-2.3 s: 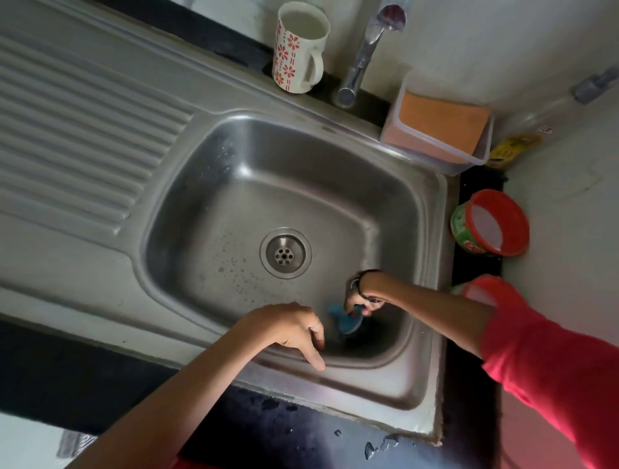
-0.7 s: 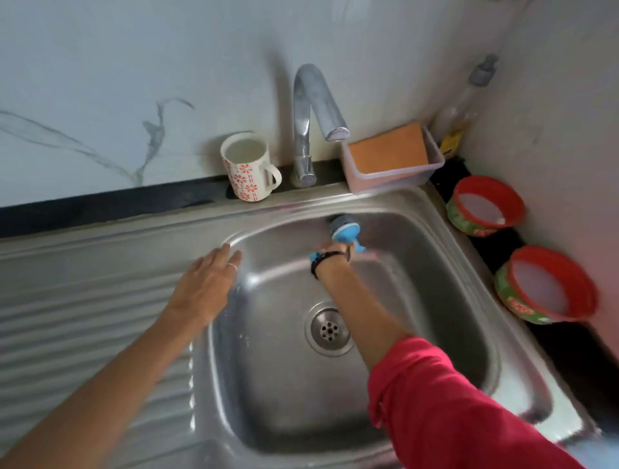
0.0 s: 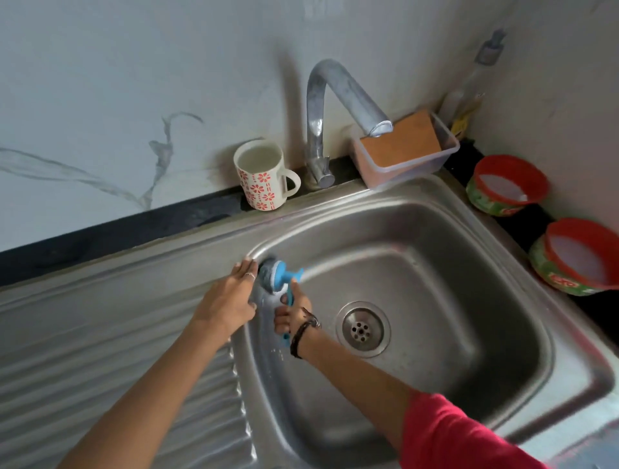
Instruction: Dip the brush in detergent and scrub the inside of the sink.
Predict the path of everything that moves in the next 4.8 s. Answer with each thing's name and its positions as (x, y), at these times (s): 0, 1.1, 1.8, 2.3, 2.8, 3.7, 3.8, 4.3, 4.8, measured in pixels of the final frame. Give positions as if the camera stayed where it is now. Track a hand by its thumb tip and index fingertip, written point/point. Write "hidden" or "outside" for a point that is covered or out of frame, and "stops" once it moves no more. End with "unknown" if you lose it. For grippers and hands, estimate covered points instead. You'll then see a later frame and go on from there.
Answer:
blue scrub brush: (281, 278) (299, 283) (296, 268) (311, 249) (274, 297) (278, 303) (293, 309) (508, 168) (513, 179)
left hand: (253, 297)/(254, 250) (248, 297)/(257, 248) (251, 299)/(258, 247) (245, 307)/(251, 255) (243, 312)/(241, 257) (242, 313)/(240, 256) (240, 313)/(246, 254) (382, 248)/(373, 221) (485, 179)/(485, 173)
right hand: (295, 277)/(289, 300) (274, 291)/(306, 295) (310, 261)/(303, 284) (325, 249)/(311, 267) (284, 294)/(279, 322) (289, 294)/(285, 316) (299, 299)/(304, 318) (514, 167)/(511, 185) (523, 166)/(524, 161)

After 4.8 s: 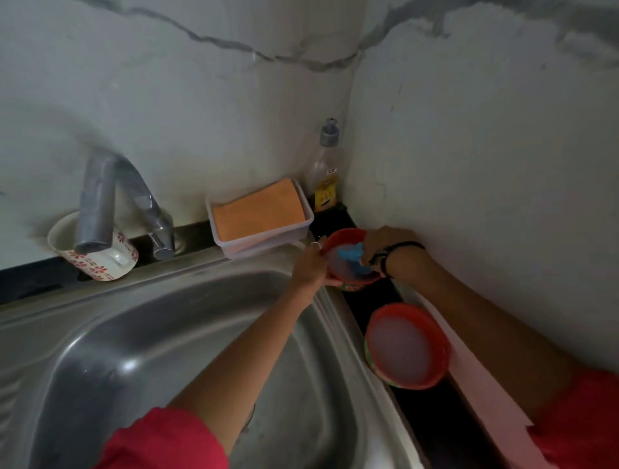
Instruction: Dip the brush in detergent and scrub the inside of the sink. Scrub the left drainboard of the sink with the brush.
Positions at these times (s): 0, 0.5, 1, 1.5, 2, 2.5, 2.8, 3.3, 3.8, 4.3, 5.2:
blue scrub brush: (356, 256) (347, 249) (360, 257) (360, 261) (359, 281) (320, 251) (334, 271) (337, 266) (326, 252) (345, 252) outside
red and green detergent tub: (350, 259) (355, 260) (351, 267) (349, 265) (358, 271) (332, 253) (336, 262) (339, 262) (335, 259) (342, 258) hidden
left hand: (330, 255)/(336, 247) (326, 251)/(328, 238) (323, 243)/(330, 233) (325, 259)/(327, 250) (328, 260)/(331, 256) (306, 255)/(308, 250) (305, 264)/(313, 251) (310, 262)/(319, 247) (309, 263)/(316, 245) (320, 261)/(324, 244) outside
right hand: (359, 246)/(369, 238) (350, 246)/(355, 255) (361, 252)/(368, 249) (365, 259)/(365, 251) (366, 275)/(369, 276) (324, 253)/(325, 243) (342, 268)/(344, 253) (334, 255)/(351, 245) (332, 253)/(340, 249) (355, 249)/(358, 241) outside

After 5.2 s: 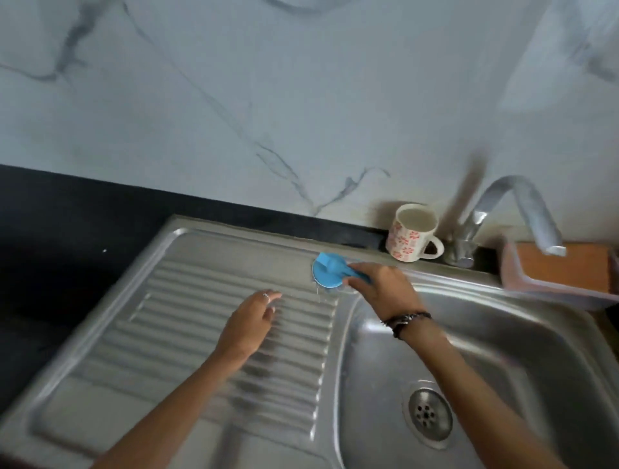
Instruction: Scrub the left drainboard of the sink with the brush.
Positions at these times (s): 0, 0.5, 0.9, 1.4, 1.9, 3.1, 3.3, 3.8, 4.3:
blue scrub brush: (334, 270) (257, 247) (174, 227) (178, 224) (197, 229) (308, 251) (381, 267) (355, 260) (376, 265)
left hand: (274, 307)/(284, 290) (185, 280)/(173, 255) (182, 285)/(162, 254) (184, 286)/(166, 256) (183, 286)/(172, 256) (267, 317)/(262, 277) (277, 308)/(279, 280) (318, 316)/(321, 288) (371, 328)/(369, 293)
right hand: (349, 278)/(347, 269) (263, 249)/(266, 250) (182, 225)/(186, 223) (184, 225)/(188, 226) (199, 229)/(204, 230) (315, 259)/(320, 253) (380, 272)/(390, 267) (359, 266)/(364, 258) (385, 271)/(385, 265)

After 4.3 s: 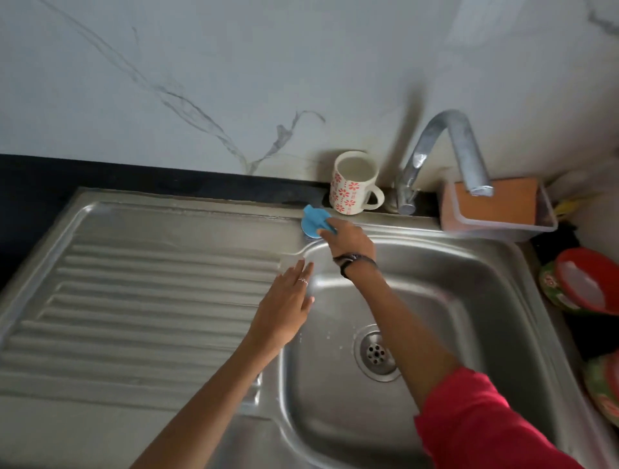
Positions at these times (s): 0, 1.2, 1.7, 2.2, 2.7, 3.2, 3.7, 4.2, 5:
blue scrub brush: (316, 222) (475, 274) (512, 266) (415, 238) (471, 237) (527, 266) (532, 287) (530, 310) (598, 276)
clear plastic box with orange cloth: (497, 207) (497, 207) (492, 208) (496, 180) (495, 180) (493, 191) (488, 206) stops
left hand: (314, 288)/(310, 252) (422, 246)/(426, 224) (463, 217)/(462, 212) (472, 190)/(456, 184) (471, 186)/(459, 182) (466, 199)/(458, 200) (467, 217)/(462, 215) (457, 239)/(464, 206) (598, 315)/(584, 281)
right hand: (325, 228)/(326, 221) (481, 282)/(481, 274) (516, 283)/(511, 278) (420, 247)/(420, 240) (477, 242)/(476, 244) (531, 276)/(540, 265) (519, 326)/(541, 301) (539, 316)/(542, 301) (612, 279)/(608, 285)

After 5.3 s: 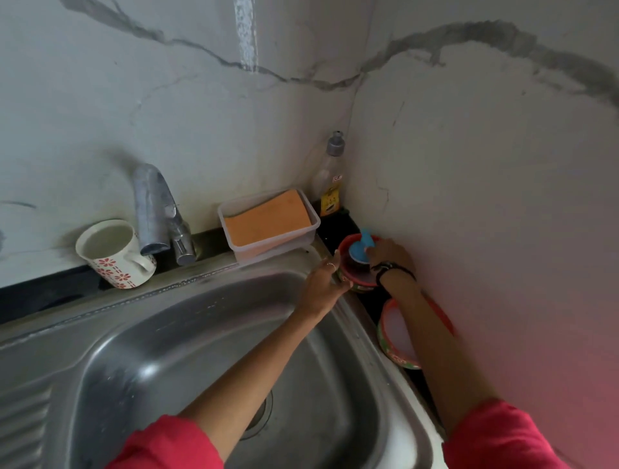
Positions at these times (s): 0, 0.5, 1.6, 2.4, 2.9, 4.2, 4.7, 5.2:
blue scrub brush: (363, 250) (360, 260) (316, 271) (390, 430) (424, 455) outside outside (352, 430)
left hand: (351, 282)/(342, 257) (355, 288)/(346, 258) (311, 409)/(307, 385) outside/(315, 465) outside outside outside outside/(257, 459)
right hand: (370, 246)/(376, 247) (365, 261)/(368, 256) (329, 280)/(328, 268) (394, 451)/(397, 414) outside/(428, 439) outside/(429, 465) outside (363, 427)/(360, 433)

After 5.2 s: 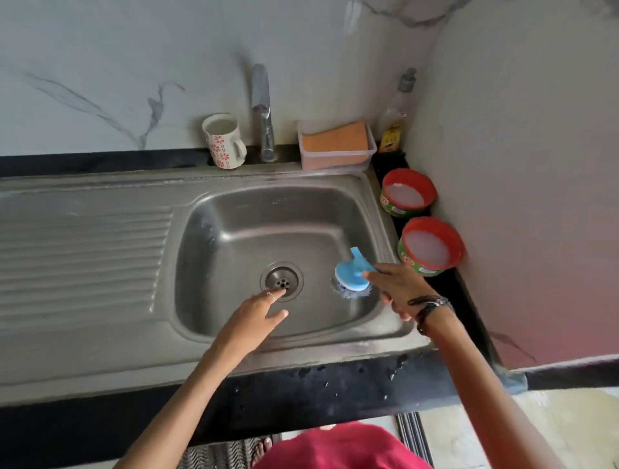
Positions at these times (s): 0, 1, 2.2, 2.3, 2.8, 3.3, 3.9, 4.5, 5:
blue scrub brush: (355, 274) (407, 184) (299, 336) (245, 343) (261, 346) (195, 346) (43, 369) outside outside
left hand: (288, 309)/(287, 283) (390, 215)/(386, 193) (194, 372)/(164, 335) (181, 380)/(150, 343) (133, 401)/(103, 364) (81, 421)/(42, 389) (20, 414)/outside outside outside
right hand: (363, 272)/(360, 279) (413, 183)/(416, 180) (308, 333)/(301, 335) (249, 344)/(244, 343) (265, 350)/(263, 340) (203, 348)/(205, 342) (46, 365)/(58, 364) outside outside

